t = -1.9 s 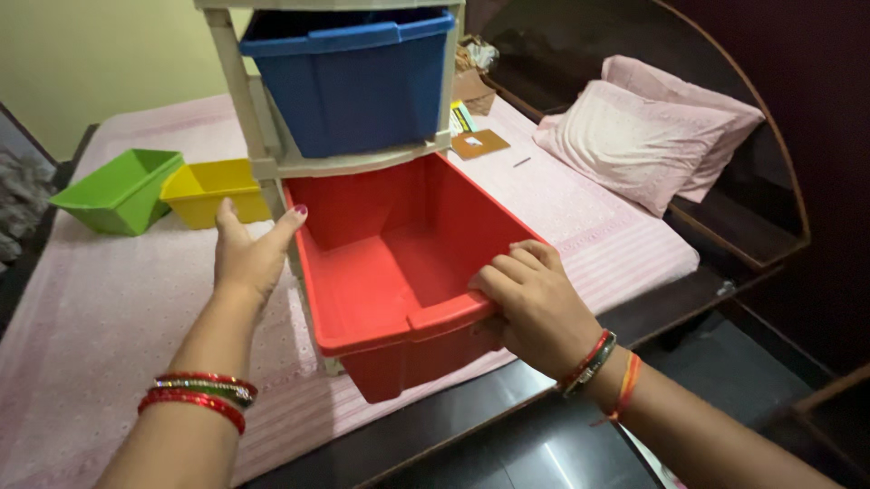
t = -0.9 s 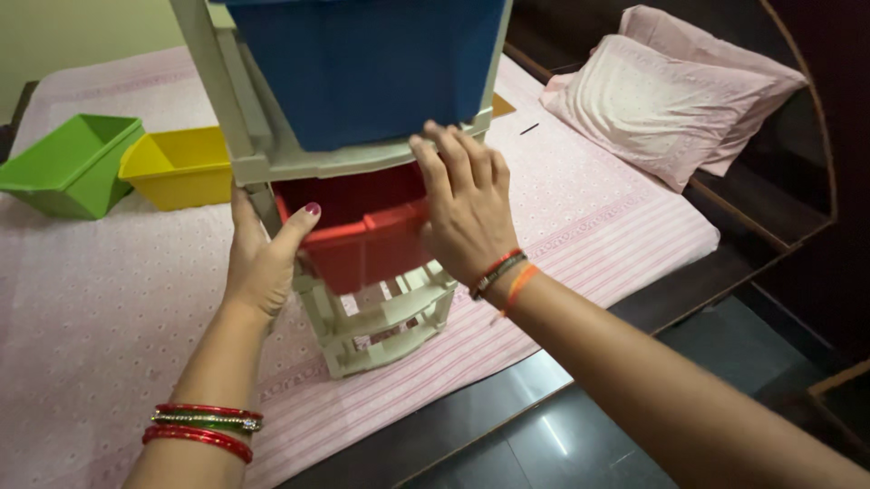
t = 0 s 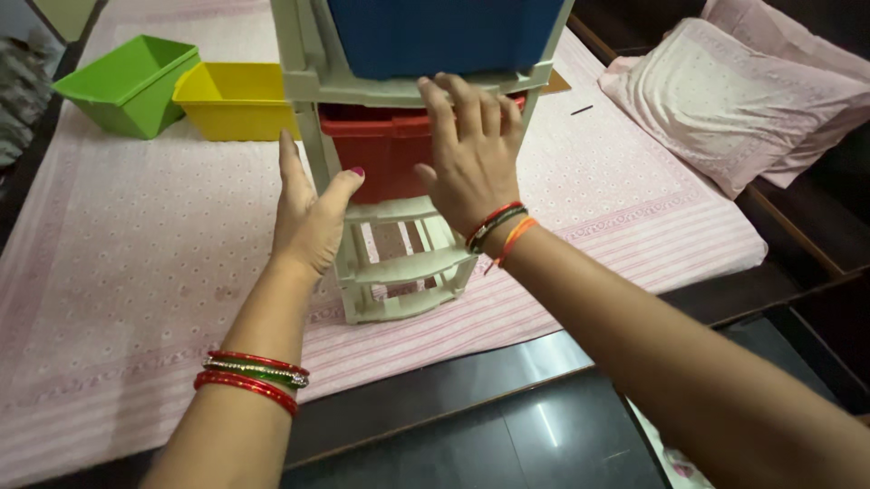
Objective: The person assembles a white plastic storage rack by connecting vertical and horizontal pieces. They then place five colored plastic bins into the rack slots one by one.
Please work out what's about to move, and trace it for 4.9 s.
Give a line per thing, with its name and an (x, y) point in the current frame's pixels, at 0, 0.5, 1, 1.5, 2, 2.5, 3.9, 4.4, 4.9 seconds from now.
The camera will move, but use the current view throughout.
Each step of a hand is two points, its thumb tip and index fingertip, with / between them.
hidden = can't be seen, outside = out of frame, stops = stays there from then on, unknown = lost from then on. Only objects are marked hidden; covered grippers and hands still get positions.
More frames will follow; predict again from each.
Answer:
red plastic bin: (394, 152) (426, 142) (426, 142) (426, 142) hidden hidden hidden hidden hidden
left hand: (357, 172)/(281, 131) (278, 249)/(214, 211) outside outside unknown
right hand: (419, 170)/(427, 79) (323, 302)/(295, 200) outside unknown

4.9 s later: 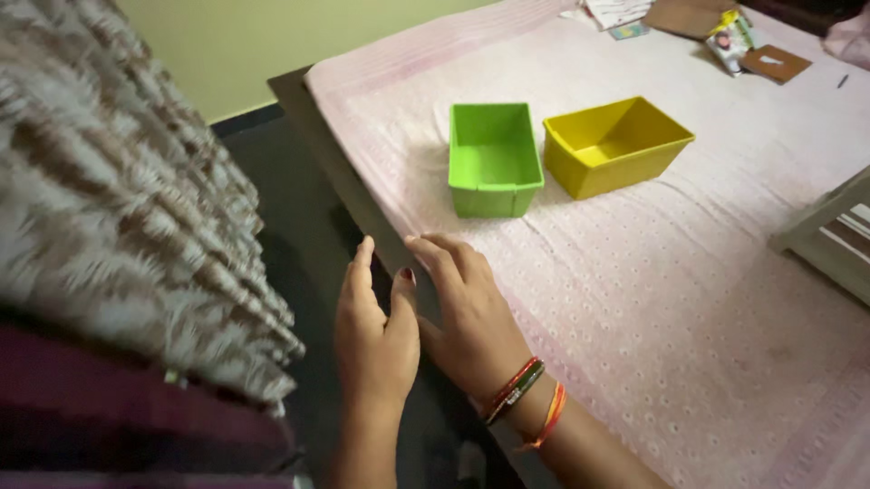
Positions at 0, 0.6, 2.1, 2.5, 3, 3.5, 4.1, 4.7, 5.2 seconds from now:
green plastic bin: (493, 158) (493, 158) (502, 201) (508, 191) (493, 195) (504, 231) (571, 374) outside outside
left hand: (405, 273)/(369, 240) (415, 143)/(400, 124) (481, 263)/(487, 248) (477, 244)/(486, 234) (458, 185)/(470, 186) (463, 202)/(483, 202) (534, 331)/(559, 331) outside outside
right hand: (406, 308)/(411, 236) (412, 172)/(423, 121) (501, 273)/(495, 259) (493, 246)/(495, 239) (473, 202)/(478, 195) (470, 224)/(484, 215) (537, 384)/(554, 360) outside outside

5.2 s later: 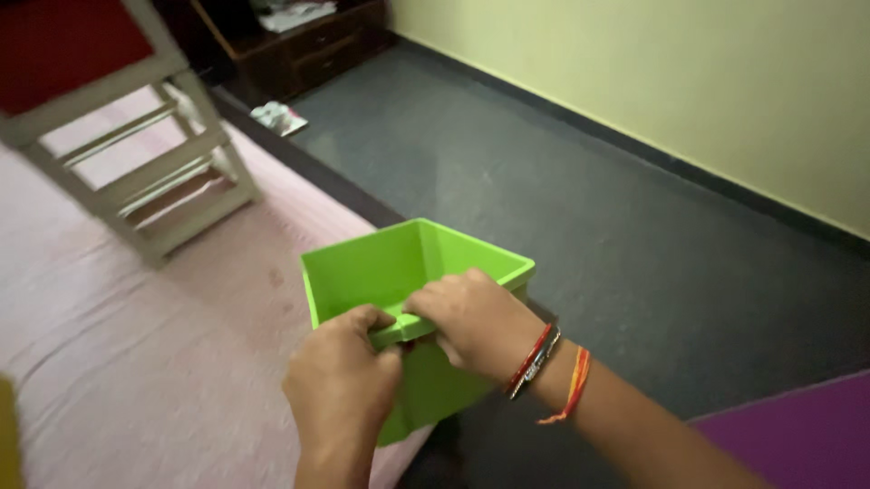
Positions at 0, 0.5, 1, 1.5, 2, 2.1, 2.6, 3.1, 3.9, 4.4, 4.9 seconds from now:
green plastic bin: (415, 306) (483, 206) (560, 129) (528, 97) (470, 71) (456, 63) (394, 50) (304, 61) (242, 65) (224, 69) (219, 67)
left hand: (389, 339)/(386, 317) (463, 228)/(457, 220) (543, 156)/(534, 150) (514, 123)/(505, 115) (470, 92)/(458, 86) (459, 86)/(446, 80) (411, 63)/(373, 54) (296, 74)/(253, 99) (253, 108)/(213, 128) (248, 103)/(209, 121) (241, 107)/(203, 124)
right hand: (434, 331)/(413, 312) (494, 227)/(480, 214) (570, 152)/(554, 141) (537, 128)/(526, 106) (487, 98)/(474, 78) (473, 90)/(460, 74) (413, 70)/(400, 59) (343, 69)/(331, 58) (282, 62)/(273, 56) (269, 67)/(265, 64) (264, 67)/(260, 65)

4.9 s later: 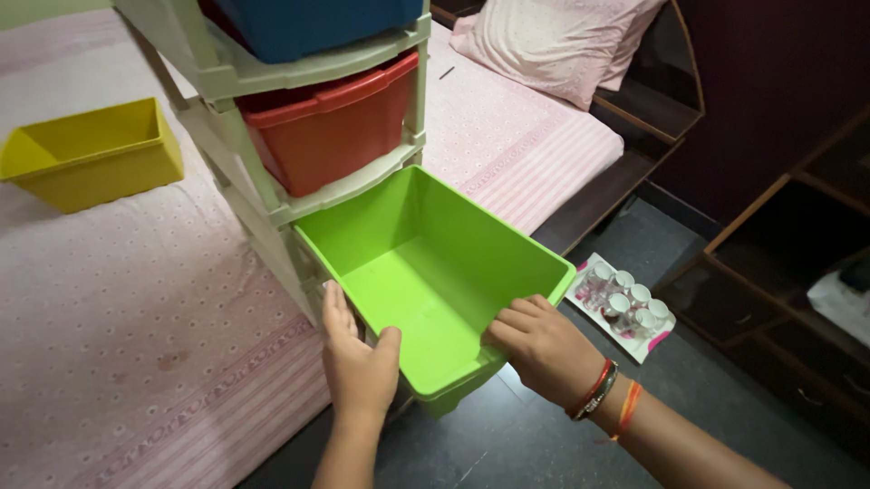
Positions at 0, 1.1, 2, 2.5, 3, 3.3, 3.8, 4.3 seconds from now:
green plastic bin: (428, 283) (428, 254) (373, 209) (366, 212) (358, 208) stops
left hand: (392, 327)/(329, 284) (381, 298)/(322, 270) (336, 267)/(321, 273) (336, 271)/(315, 251) (325, 283)/(298, 259) (331, 326)/(295, 304) outside outside
right hand: (505, 350)/(494, 344) (482, 298)/(472, 294) (388, 239)/(398, 235) (392, 237)/(373, 220) (360, 270)/(343, 244) (356, 319)/(331, 285) outside/(232, 488) outside

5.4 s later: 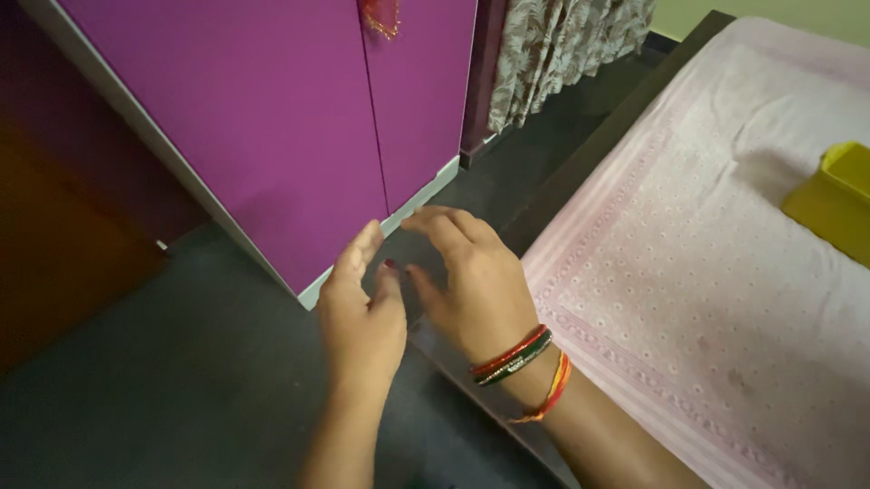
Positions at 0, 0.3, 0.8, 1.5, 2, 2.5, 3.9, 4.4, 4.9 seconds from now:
yellow plastic bin: (835, 198) (835, 198) (835, 198) (835, 198) (835, 198) (835, 198) (835, 198) (835, 198) (851, 208)
left hand: (384, 265)/(374, 223) (352, 175)/(346, 142) (354, 83)/(357, 62) (457, 40)/(464, 28) (546, 7)/outside outside (742, 83)/(762, 84) (754, 143)/(781, 143) (758, 163)/(781, 165)
right hand: (415, 274)/(409, 224) (372, 173)/(368, 131) (365, 94)/(368, 58) (460, 43)/(471, 16) (546, 12)/outside outside (745, 82)/(782, 73) (772, 160)/(809, 158) (762, 185)/(790, 191)

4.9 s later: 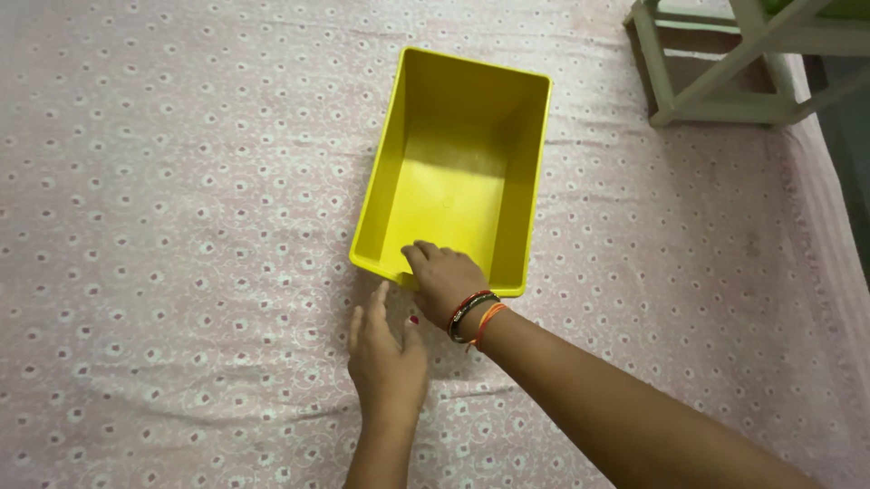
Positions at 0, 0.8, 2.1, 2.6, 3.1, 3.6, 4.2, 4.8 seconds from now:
yellow plastic bin: (453, 174) (512, 241) outside outside outside outside outside outside
left hand: (412, 321)/(380, 285) (476, 257)/(357, 244) outside outside outside outside outside outside
right hand: (421, 292)/(410, 251) (508, 296)/(499, 274) outside outside outside outside outside outside

